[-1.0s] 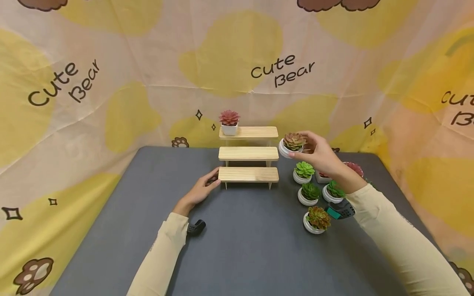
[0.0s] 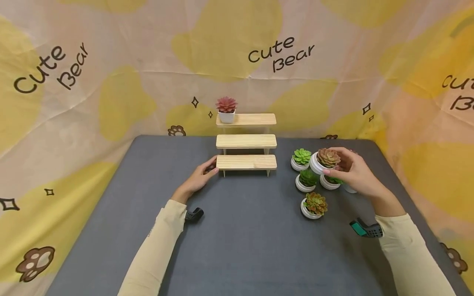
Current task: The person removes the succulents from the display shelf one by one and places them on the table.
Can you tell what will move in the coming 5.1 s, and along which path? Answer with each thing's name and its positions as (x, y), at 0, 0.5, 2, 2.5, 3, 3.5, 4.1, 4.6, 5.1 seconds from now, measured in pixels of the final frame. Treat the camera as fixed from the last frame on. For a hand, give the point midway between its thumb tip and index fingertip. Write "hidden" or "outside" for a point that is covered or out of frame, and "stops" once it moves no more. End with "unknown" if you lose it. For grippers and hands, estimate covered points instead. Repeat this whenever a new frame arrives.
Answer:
brown succulent in round white pot: (325, 162) (336, 185) (338, 204) stops
right hand: (323, 163) (333, 185) (332, 202) (340, 189) (313, 159) (284, 143) (252, 127) (239, 112) (229, 107)

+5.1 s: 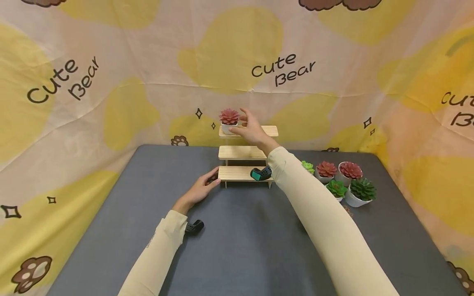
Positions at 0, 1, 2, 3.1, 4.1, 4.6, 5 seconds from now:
pink succulent in square white pot: (230, 122) (237, 126) (292, 131) (353, 187) (381, 225) (378, 224) (377, 224)
right hand: (232, 118) (238, 126) (294, 130) (356, 188) (383, 222) unknown

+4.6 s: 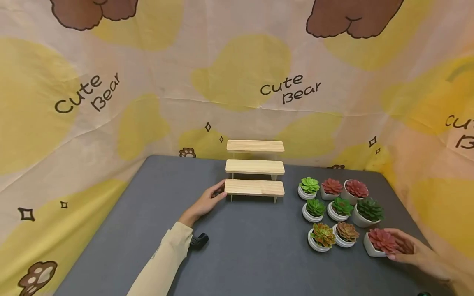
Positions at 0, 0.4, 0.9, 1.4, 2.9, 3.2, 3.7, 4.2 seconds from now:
left hand: (224, 186) (224, 185) (224, 185) (221, 180) (218, 164) (219, 165) (220, 167) (221, 169)

